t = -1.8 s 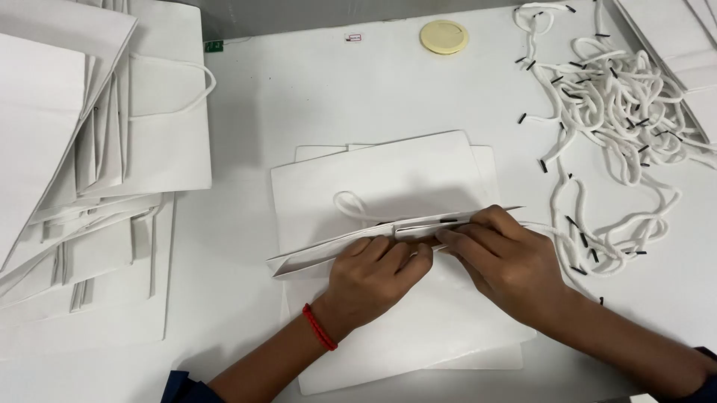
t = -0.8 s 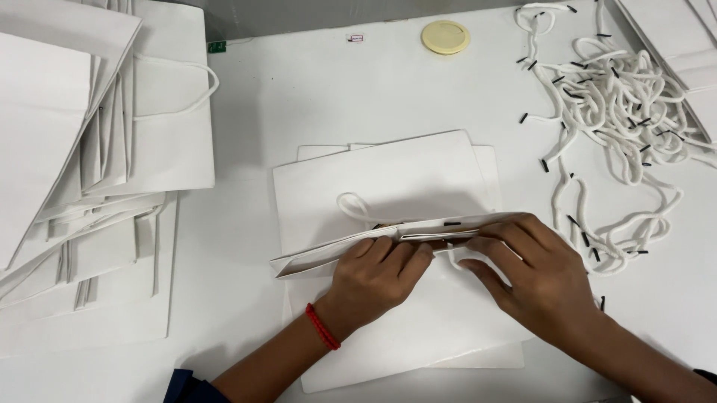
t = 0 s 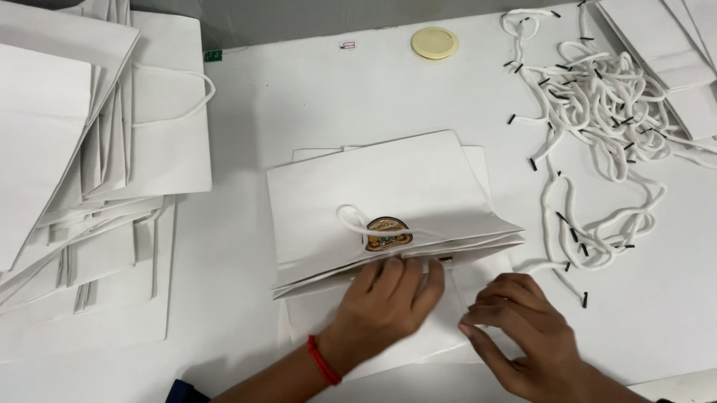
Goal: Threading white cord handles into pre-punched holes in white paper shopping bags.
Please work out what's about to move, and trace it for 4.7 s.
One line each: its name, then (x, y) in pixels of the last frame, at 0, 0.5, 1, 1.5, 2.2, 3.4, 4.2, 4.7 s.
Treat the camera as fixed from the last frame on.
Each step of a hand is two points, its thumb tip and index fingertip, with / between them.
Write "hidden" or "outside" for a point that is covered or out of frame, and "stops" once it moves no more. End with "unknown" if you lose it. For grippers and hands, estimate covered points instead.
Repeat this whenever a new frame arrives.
white cord with black tips: (493, 289) (459, 325) (429, 339) (424, 298) (402, 302) (368, 339) (371, 338) (375, 350)
left hand: (422, 275)/(430, 260) (422, 339)/(426, 338) (425, 352)/(420, 351) (383, 315)/(382, 295) (368, 306)/(362, 277) (332, 290)/(342, 266) (338, 297)/(344, 274) (347, 268)/(353, 261)
right hand: (467, 326)/(470, 318) (571, 294)/(579, 278) (459, 322)/(446, 304) (504, 285)/(491, 266) (459, 258)/(453, 245) (407, 327)/(406, 318) (410, 323)/(410, 313) (411, 333)/(397, 317)

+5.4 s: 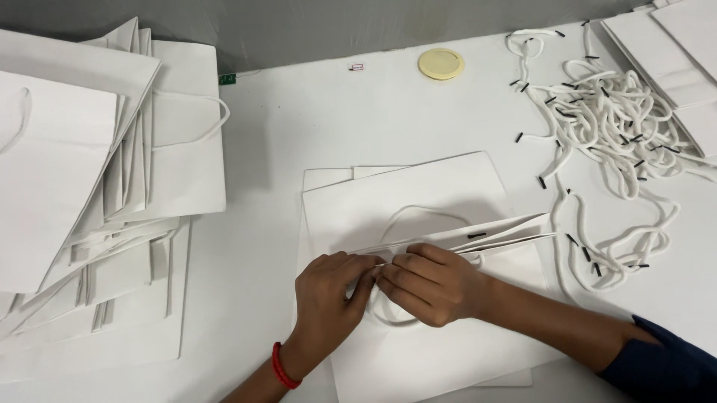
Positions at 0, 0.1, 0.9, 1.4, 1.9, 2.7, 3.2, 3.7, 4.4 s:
white paper bag with round logo: (420, 252) (421, 250) (423, 253) (435, 263) (439, 264) (433, 243) (419, 247) (189, 224) (18, 98)
white paper bag with round logo: (330, 177) (330, 177) (330, 177) (330, 177) (330, 177) (330, 177) (330, 177) (330, 177) (416, 269)
white cord with black tips: (392, 321) (393, 321) (410, 329) (419, 351) (400, 301) (419, 334) (434, 359) (330, 283) hidden
left hand: (371, 270)/(375, 266) (374, 266)/(379, 265) (389, 282)/(384, 272) (400, 294)/(395, 291) (383, 287)/(386, 278) (357, 285)/(358, 271) (341, 317)/(282, 267) (135, 339)/(82, 319) (363, 311)/(344, 264)
right hand: (388, 279)/(383, 272) (386, 280)/(383, 273) (397, 275)/(389, 264) (407, 291)/(405, 286) (409, 316)/(398, 305) (412, 347)/(387, 338) (416, 310)/(412, 292) (417, 350)/(408, 337) (435, 275)/(431, 244)

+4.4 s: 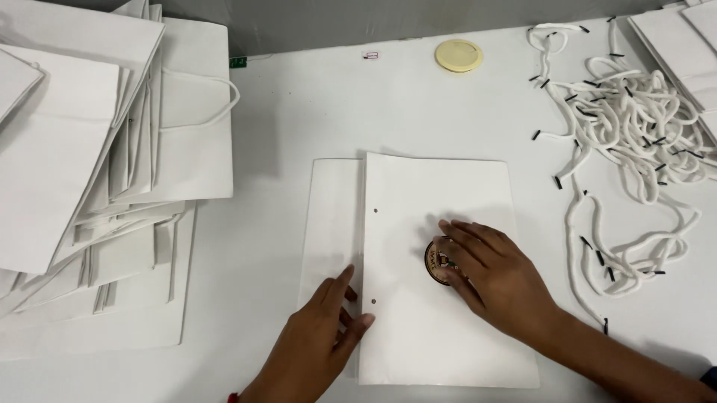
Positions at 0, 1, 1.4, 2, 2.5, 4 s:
white paper bag with round logo: (423, 271) (443, 281) (436, 279) (432, 282) (435, 282) (429, 286)
left hand: (367, 313)/(349, 263) (391, 257)/(392, 245) (382, 241)/(396, 231) (432, 268)/(432, 221) (436, 266)/(449, 231) (438, 260)/(450, 222)
right hand: (443, 277)/(439, 246) (436, 348)/(439, 320) (587, 208)/(586, 197) (596, 201)/(591, 188) (609, 200)/(614, 188) (520, 226)/(505, 221)

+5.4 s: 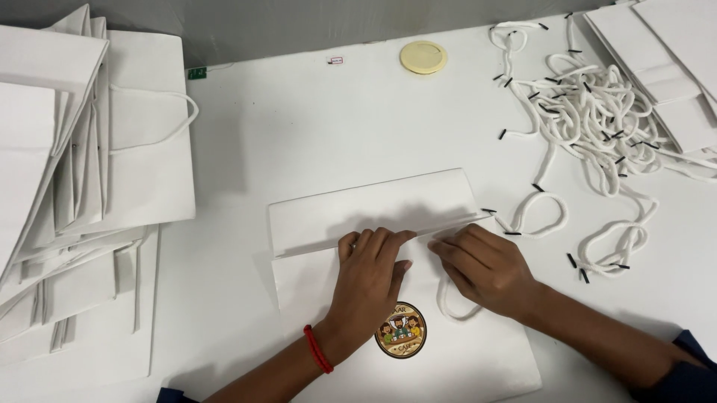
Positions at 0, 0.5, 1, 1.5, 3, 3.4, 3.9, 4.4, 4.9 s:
white paper bag with round logo: (400, 297) (397, 297) (397, 294) (398, 295) (400, 303) (400, 303) (398, 312) stops
white cord with black tips: (448, 307) (448, 316) (445, 314) (446, 315) (469, 324) (466, 291) (475, 281) (428, 270) (445, 293)
left hand: (406, 261)/(411, 235) (402, 260)/(413, 245) (397, 268)/(416, 253) (408, 279)/(421, 269) (452, 318)/(465, 273) (429, 333)/(436, 308) (345, 287)/(329, 255) (349, 282)/(341, 269) (340, 284)/(343, 276)
right hand: (446, 256)/(437, 244) (440, 266)/(429, 254) (436, 253)/(429, 236) (439, 264)/(435, 249) (471, 308)/(475, 292) (553, 233)/(554, 224) (385, 291)/(379, 282) (363, 285)/(354, 279) (354, 283)/(353, 279)

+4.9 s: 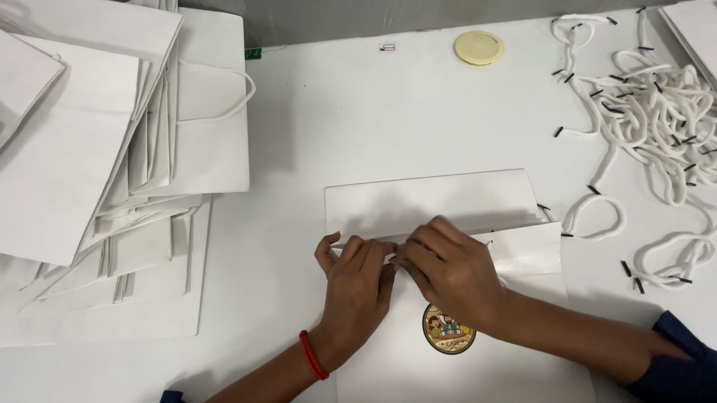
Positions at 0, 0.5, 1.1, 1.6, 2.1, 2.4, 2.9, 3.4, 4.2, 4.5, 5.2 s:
white paper bag with round logo: (450, 297) (451, 297) (452, 303) (453, 306) (451, 304) (449, 301) (448, 299) (451, 308) (391, 233) (430, 233) (434, 257)
white cord with black tips: (496, 280) (476, 294) (483, 298) (408, 267) (475, 276) (447, 317) (415, 269) (464, 354) (367, 227) (403, 193) (410, 215)
left hand: (388, 264)/(393, 255) (399, 263)/(399, 261) (403, 267)/(399, 267) (392, 259)/(393, 252) (388, 259)/(391, 252) (385, 254)/(385, 250) (385, 255)/(387, 252) (395, 265)/(398, 259) (500, 381)/(497, 359) (444, 326)/(448, 283) (438, 305)/(443, 292)
right hand: (403, 263)/(403, 258) (413, 245)/(404, 245) (414, 257)/(415, 255) (414, 282)/(426, 278) (417, 321)/(417, 304) (414, 373)/(411, 351) (432, 296)/(426, 266) (441, 277)/(444, 259) (472, 245)/(454, 210) (497, 283)/(467, 248) (536, 305)/(501, 289)

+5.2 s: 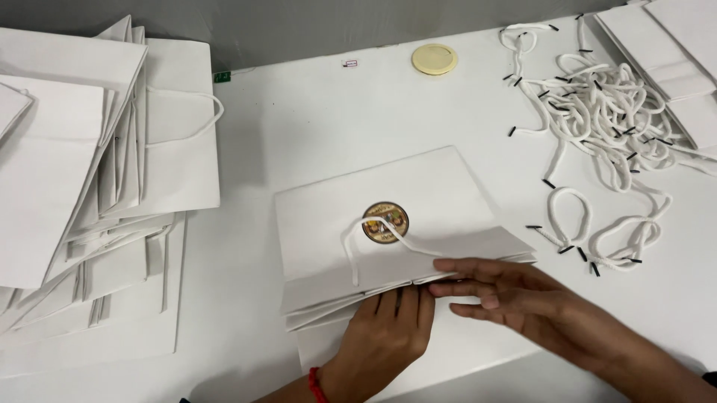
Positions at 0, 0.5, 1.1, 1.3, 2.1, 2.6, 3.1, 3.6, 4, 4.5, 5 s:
white cord with black tips: (372, 219) (369, 224) (364, 221) (365, 222) (362, 220) (359, 218) (357, 217) (360, 219) (362, 217) (366, 207) (366, 207)
white cord with black tips: (568, 213) (553, 215) (436, 260) (431, 250) (429, 253) (461, 263) (467, 266) (453, 267) (473, 277) (474, 340) (443, 320)
left hand: (406, 304)/(410, 291) (418, 266)/(394, 273) (412, 260)/(398, 261) (412, 258)/(397, 257) (406, 267)/(414, 257) (410, 269)/(414, 266) (414, 267)/(413, 270) (406, 267)/(410, 259) (404, 269)/(410, 261) (473, 364)/(485, 308) (391, 343)/(404, 315)
right hand: (490, 294)/(460, 283) (533, 237)/(535, 225) (451, 269)/(439, 263) (440, 257)/(441, 255) (440, 258)/(447, 245) (444, 268)/(437, 256) (438, 278)/(436, 259) (455, 277)/(462, 269) (441, 322)/(441, 318) (493, 353)/(500, 341) (519, 292)/(499, 274)

